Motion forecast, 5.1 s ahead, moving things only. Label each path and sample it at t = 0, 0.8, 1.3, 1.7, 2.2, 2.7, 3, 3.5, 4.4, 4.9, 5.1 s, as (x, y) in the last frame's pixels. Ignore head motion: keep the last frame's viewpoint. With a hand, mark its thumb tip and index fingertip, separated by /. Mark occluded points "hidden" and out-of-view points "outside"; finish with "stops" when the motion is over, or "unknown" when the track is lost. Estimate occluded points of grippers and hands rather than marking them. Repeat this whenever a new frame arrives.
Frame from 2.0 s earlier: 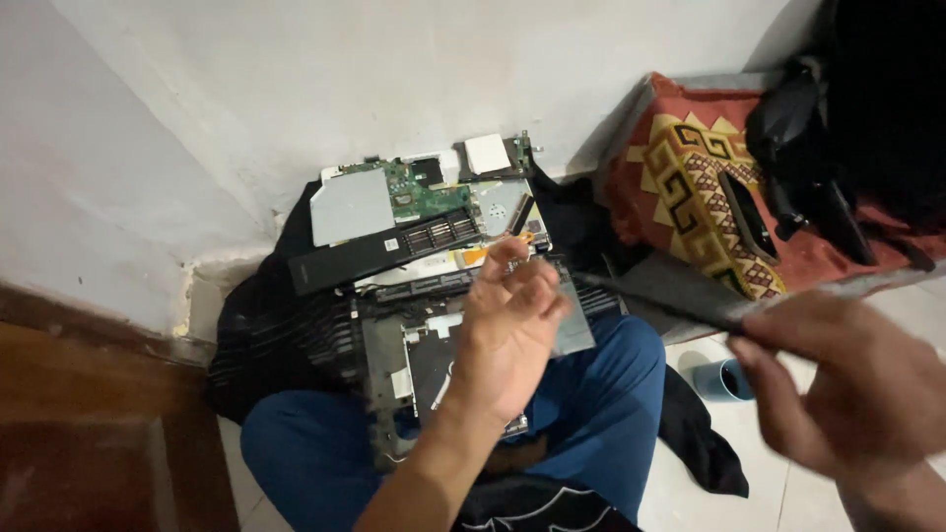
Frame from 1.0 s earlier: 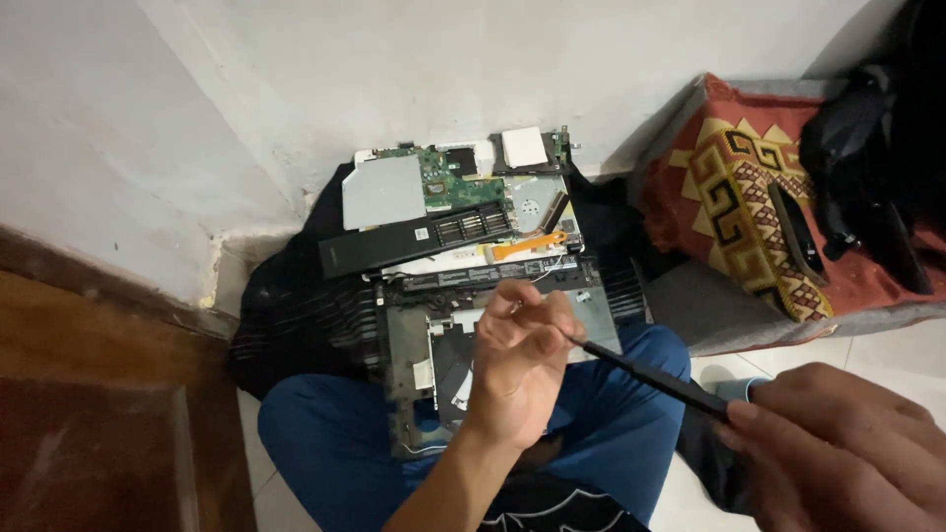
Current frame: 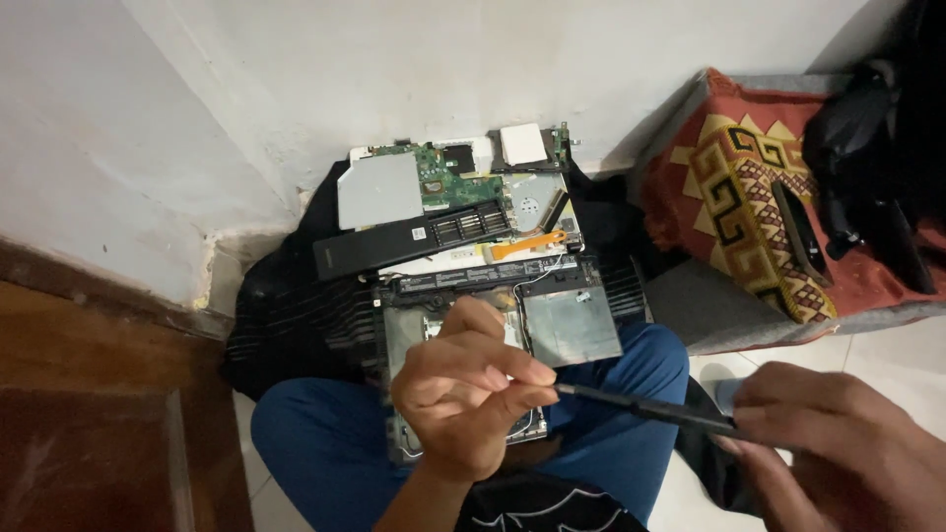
black precision screwdriver: (673, 415) (681, 380) (676, 383) (671, 392) (658, 392) (659, 389) (657, 389) (654, 388) (638, 380) (509, 326) (459, 323)
left hand: (556, 391)/(500, 382) (602, 351)/(564, 321) (594, 348)/(558, 315) (587, 360)/(555, 322) (582, 358)/(558, 325) (583, 357)/(560, 323) (581, 361)/(548, 319) (568, 348)/(535, 316) (552, 359)/(518, 327) (413, 333)/(408, 326) (442, 344)/(414, 317)
right hand: (728, 437)/(738, 410) (711, 391)/(704, 379) (709, 389)/(701, 384) (685, 407)/(697, 393) (693, 403)/(675, 394) (675, 403)/(669, 392) (677, 406)/(674, 393) (671, 402)/(668, 390) (667, 395)/(658, 385) (516, 333)/(512, 321) (466, 328)/(464, 320)

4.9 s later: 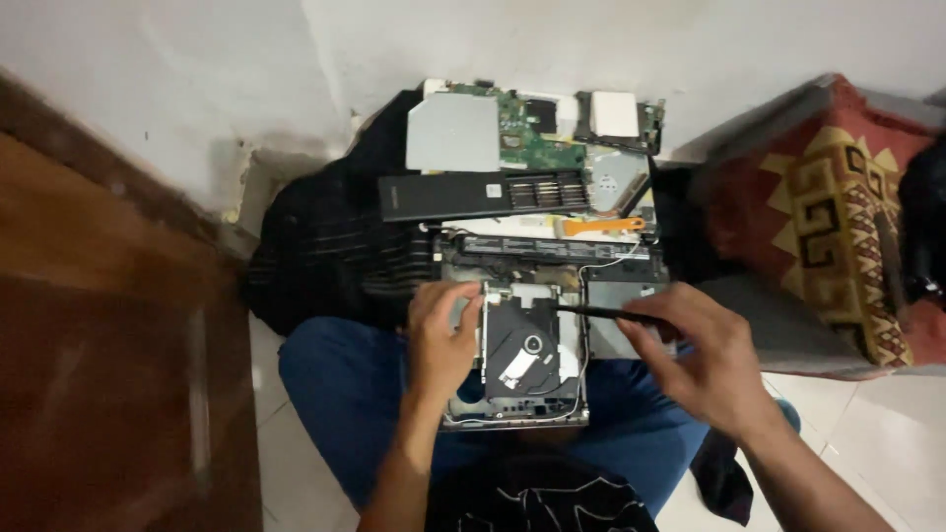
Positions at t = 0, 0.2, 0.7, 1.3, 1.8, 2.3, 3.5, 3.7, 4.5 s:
black precision screwdriver: (613, 313) (550, 298) (520, 286) (519, 286) (523, 288) (532, 304) (567, 338) (560, 320) (521, 283)
left hand: (481, 297)/(478, 288) (505, 312)/(479, 278) (505, 318)/(478, 282) (505, 316)/(477, 283) (502, 312)/(479, 282) (504, 316)/(498, 308) (513, 324)/(502, 325) (505, 317)/(487, 290) (506, 317)/(486, 281)
right hand: (622, 323)/(618, 310) (558, 305)/(556, 296) (527, 295)/(525, 291) (528, 292)/(522, 287) (534, 295)/(529, 289) (549, 313)/(549, 304) (582, 353)/(589, 339) (576, 333)/(582, 320) (530, 286)/(523, 279)

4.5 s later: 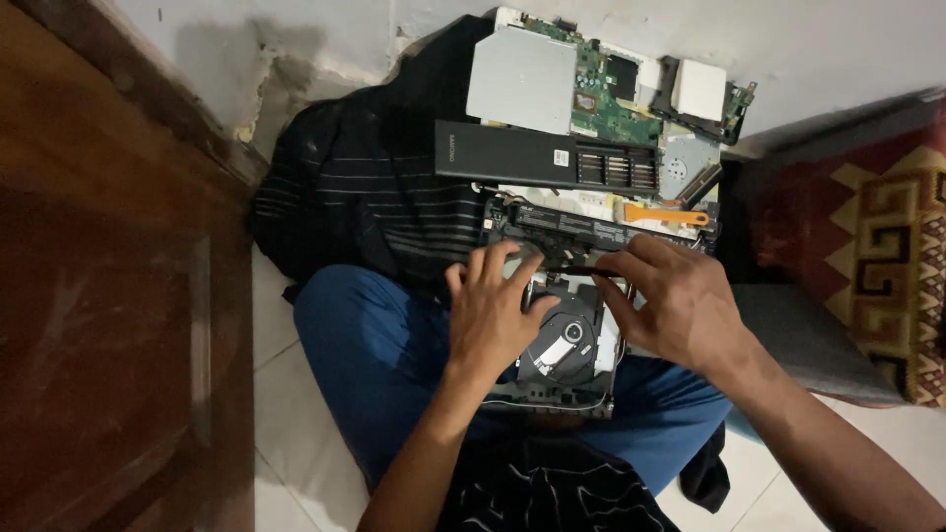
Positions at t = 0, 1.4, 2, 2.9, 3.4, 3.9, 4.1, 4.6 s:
black precision screwdriver: (590, 272) (561, 270) (552, 266) (555, 263) (550, 261) (551, 266) (551, 264) (573, 273)
right hand: (599, 277)/(593, 268) (571, 269)/(580, 278) (578, 275)/(576, 273) (567, 259)/(589, 256) (591, 266)/(593, 254) (567, 261)/(583, 256) (566, 258)/(582, 259) (586, 272)/(604, 265)

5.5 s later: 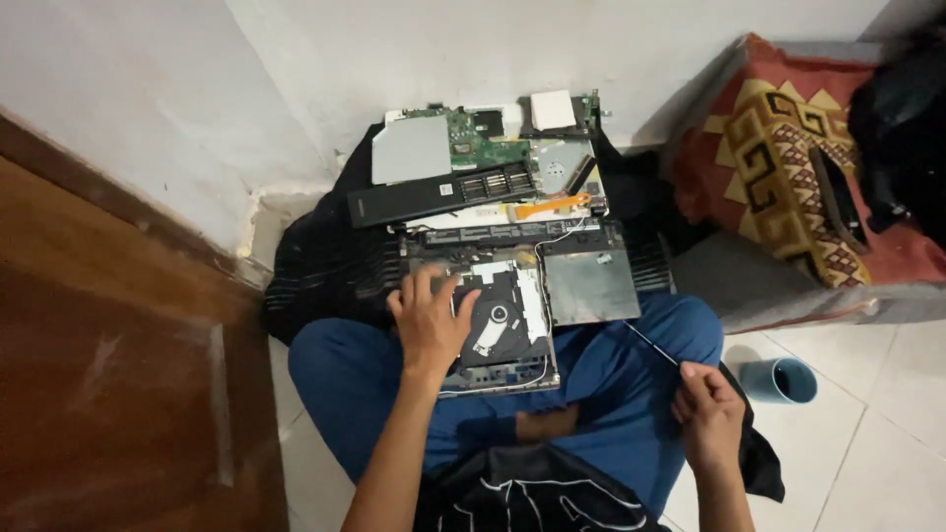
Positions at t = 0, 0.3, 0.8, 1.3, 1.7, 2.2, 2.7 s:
black precision screwdriver: (664, 353) (673, 360) (672, 349) (656, 349) (601, 317) (552, 299) (571, 278)
black and silver optical drive mechanism: (495, 315) (497, 310) (502, 302) (501, 287) (501, 293) (497, 297) (493, 297)
left hand: (475, 292)/(458, 281) (483, 302)/(457, 270) (518, 350)/(488, 281) (493, 324)/(478, 300) (494, 304)/(446, 276) (490, 307)/(449, 278) (483, 313)/(450, 281)
right hand: (685, 367)/(683, 375) (698, 374)/(693, 382) (696, 361)/(690, 369) (677, 356)/(672, 356) (635, 342)/(628, 329) (575, 327)/(570, 311) (586, 293)/(587, 289)

